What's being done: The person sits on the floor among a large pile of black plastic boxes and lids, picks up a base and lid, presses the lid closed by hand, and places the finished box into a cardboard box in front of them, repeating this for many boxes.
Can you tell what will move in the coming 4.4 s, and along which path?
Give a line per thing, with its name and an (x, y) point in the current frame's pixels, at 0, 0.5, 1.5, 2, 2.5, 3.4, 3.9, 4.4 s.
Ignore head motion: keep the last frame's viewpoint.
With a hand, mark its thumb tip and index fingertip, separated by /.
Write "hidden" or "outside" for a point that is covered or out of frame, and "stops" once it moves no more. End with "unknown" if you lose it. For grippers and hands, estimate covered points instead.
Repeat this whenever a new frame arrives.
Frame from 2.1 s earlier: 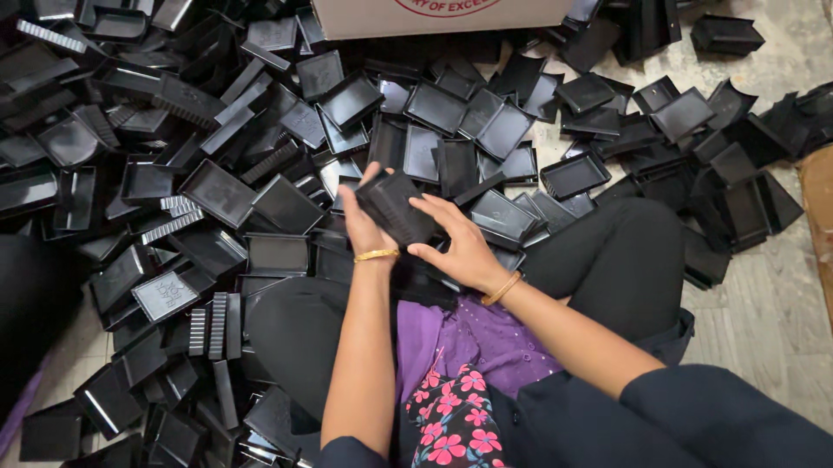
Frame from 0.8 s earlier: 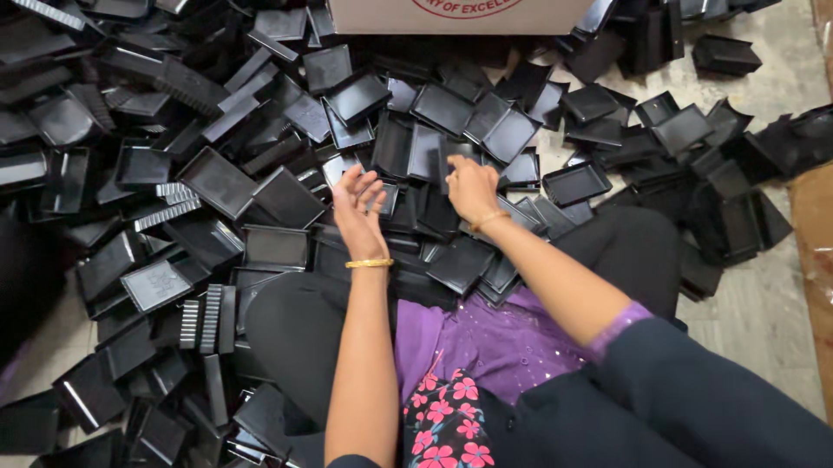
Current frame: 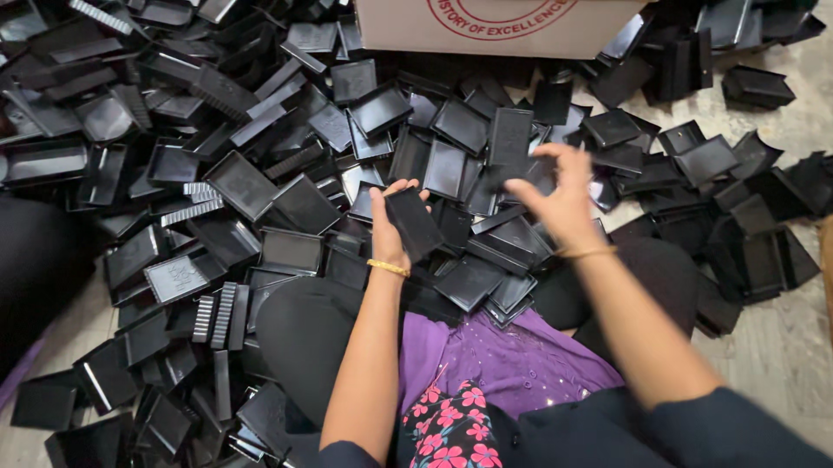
black plastic box with ribbed side: (510, 139) (510, 139) (498, 137) (480, 128) hidden hidden hidden hidden
shiny black plastic tray: hidden hidden hidden hidden hidden hidden (428, 222) (393, 191)
left hand: (370, 191)/(404, 181) (363, 196)/(393, 177) (377, 196)/(385, 189) (439, 218)/(427, 222) (421, 218)/(416, 209) (417, 204)/(406, 189) (415, 206)/(406, 197) (390, 209)/(383, 200)
right hand: (505, 193)/(532, 157) (410, 251)/(426, 208) (505, 135)/(507, 131) (480, 144)/(506, 129) (544, 58)/(529, 43) (486, 263)/(488, 238) (488, 268)/(503, 255) (549, 238)/(559, 212)

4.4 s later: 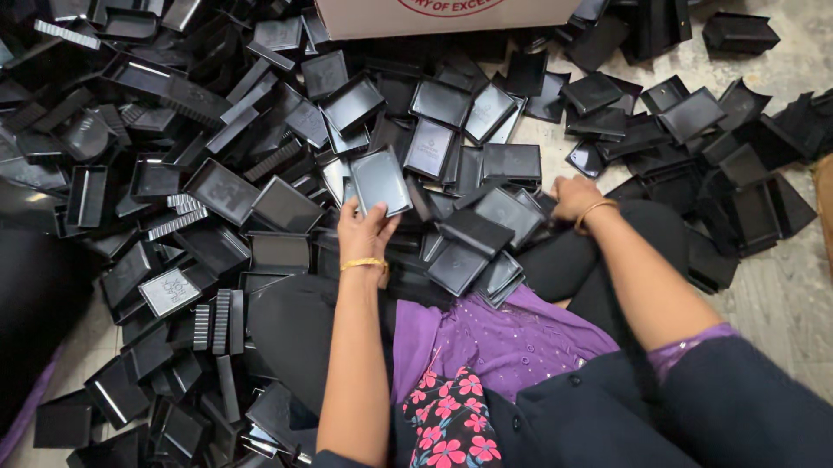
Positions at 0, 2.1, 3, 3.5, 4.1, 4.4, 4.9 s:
black plastic box with ribbed side: hidden (373, 196) (426, 221) (427, 219) (391, 225) (400, 216) hidden
left hand: (379, 201)/(371, 192) (384, 220)/(382, 202) (374, 180)/(408, 167) (392, 181)/(420, 169) (333, 198)/(377, 205) (328, 198)/(370, 196) (339, 192)/(363, 184)

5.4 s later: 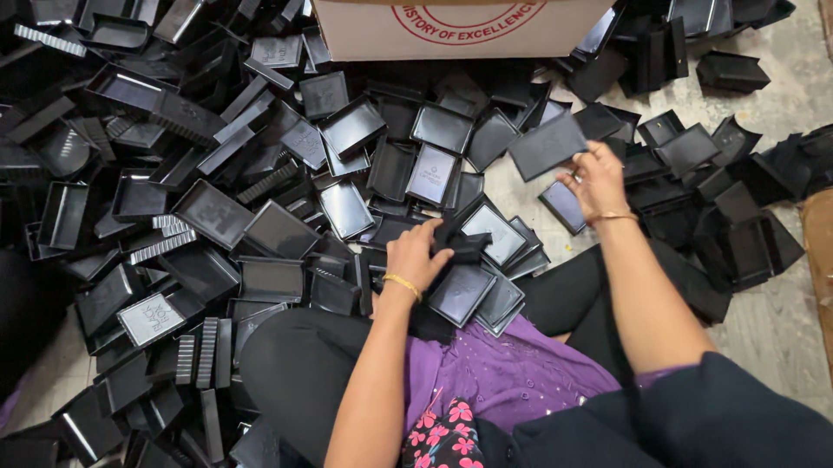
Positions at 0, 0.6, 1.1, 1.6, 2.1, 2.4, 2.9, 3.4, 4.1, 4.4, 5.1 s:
black plastic lid: (547, 146) (496, 214) (437, 228) (436, 213) (441, 233) (428, 236) hidden hidden hidden hidden hidden
black plastic box base: (406, 234) (445, 208) (406, 213) (435, 235) (438, 239) (425, 242) hidden hidden hidden hidden hidden
black plastic lid: hidden hidden hidden hidden hidden hidden hidden (369, 184) (431, 216) (468, 197) (420, 222)
left hand: (452, 254)/(441, 222) (417, 213)/(425, 196) (388, 203)/(422, 198) (413, 208)/(441, 205) (406, 208)/(415, 195) (400, 203)/(393, 217) (341, 205)/(356, 194) (349, 211)/(344, 199) (401, 220)/(393, 180) (402, 206)/(385, 172) (385, 203)/(411, 192)
right hand: (562, 154)/(564, 148) (518, 185)/(491, 170) (435, 239)/(443, 196) (433, 218)/(453, 182) (443, 214)/(433, 215) (440, 250)/(439, 230) (499, 57)/(498, 55) (387, 208)/(384, 185) (439, 234)/(447, 206) (461, 224)/(485, 189) (419, 254)/(429, 217)

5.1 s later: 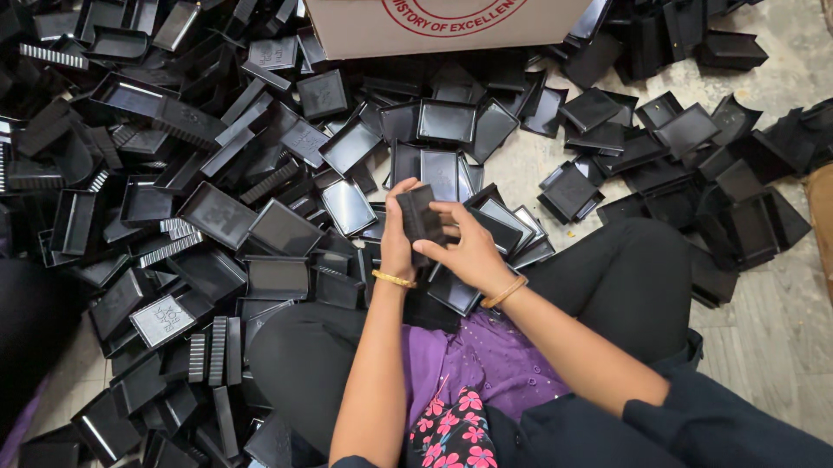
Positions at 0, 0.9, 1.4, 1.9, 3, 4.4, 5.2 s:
black plastic box base: (730, 51) (730, 51) (730, 51) (730, 51) (730, 51) (709, 58) (652, 100)
left hand: (386, 198)/(412, 186) (345, 196)/(364, 188) (358, 193)/(378, 192) (359, 197)/(378, 197) (360, 230)/(370, 236) (357, 252)/(367, 258) (369, 232)/(380, 237)
right hand: (422, 247)/(431, 210) (496, 9)/outside (543, 186)/(549, 162) unknown

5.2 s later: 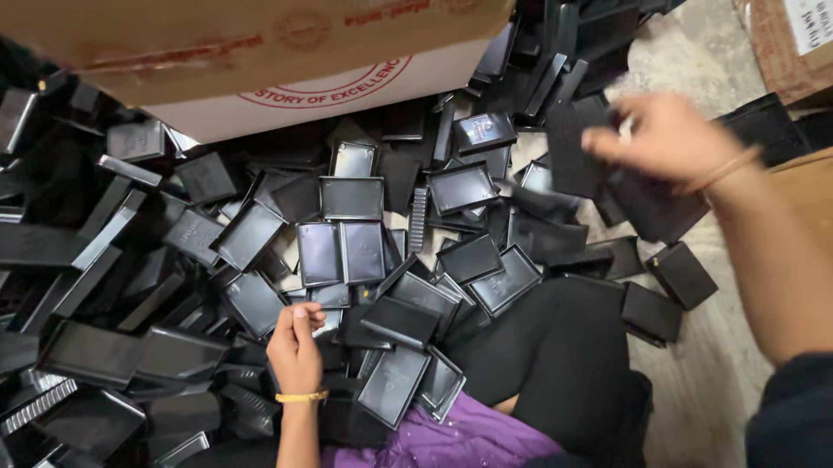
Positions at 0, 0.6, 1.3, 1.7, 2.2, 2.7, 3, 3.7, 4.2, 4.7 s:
black plastic lid: hidden hidden (534, 165) (500, 198) hidden hidden hidden hidden hidden hidden
black ribbed plastic tray: hidden hidden hidden hidden (610, 222) (435, 221) (435, 221) (435, 221) hidden hidden
black plastic lid: hidden hidden hidden hidden hidden (551, 164) (511, 166) (390, 179) hidden hidden
left hand: (300, 309)/(315, 309) (312, 305)/(328, 303) (317, 299)/(334, 299) (315, 291)/(331, 291) (314, 283)/(329, 285) (313, 280)/(328, 282) (313, 279)/(329, 281) (313, 278)/(328, 279) (300, 277)/(317, 280) (295, 280)/(310, 284)
right hand: (588, 136)/(603, 115) (586, 107)/(580, 103) (561, 168)/(572, 165) (504, 220)/(505, 204) (626, 211)/(634, 200) (546, 227)/(558, 225) (560, 194)/(563, 184) (532, 211)/(556, 156) (636, 212)/(655, 181) (581, 316)/(586, 276)

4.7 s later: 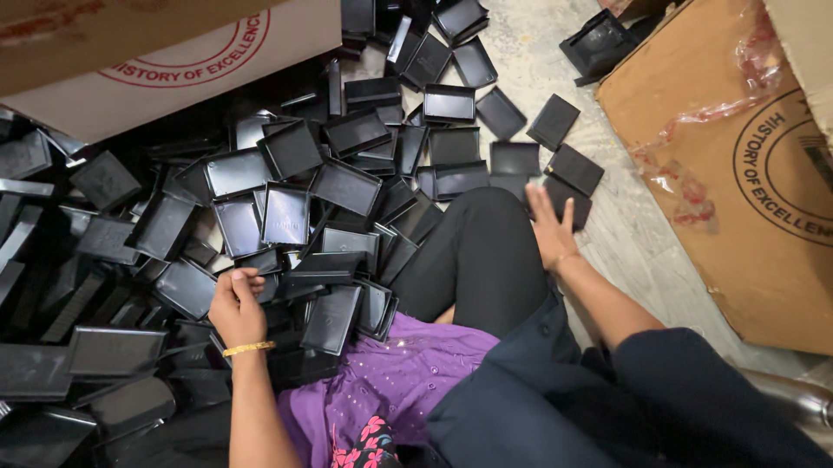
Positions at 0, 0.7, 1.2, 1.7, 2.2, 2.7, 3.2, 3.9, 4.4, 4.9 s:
black plastic lid: (575, 169) (575, 169) (575, 169) (575, 169) (575, 169) (570, 176) (571, 193) (553, 197) (356, 244) hidden
black embossed plastic box base: hidden hidden hidden hidden (101, 257) (101, 257) (115, 237) (126, 236) (326, 274) hidden
left hand: (235, 260)/(253, 264) (238, 262)/(256, 265) (241, 263)/(258, 266) (240, 262)/(258, 264) (233, 268)/(251, 270) (198, 286)/(183, 271) (176, 239)/(156, 201) (165, 247)/(111, 182) (289, 256)/(290, 244) (223, 267)/(231, 252)
right hand: (519, 242)/(515, 206) (515, 220)/(515, 204) (516, 160)/(542, 168) outside (553, 229)/(574, 185) (564, 202)/(596, 164) (557, 219)/(591, 183) (567, 199)/(574, 193) (401, 253)/(390, 225) (279, 90)/(263, 61)

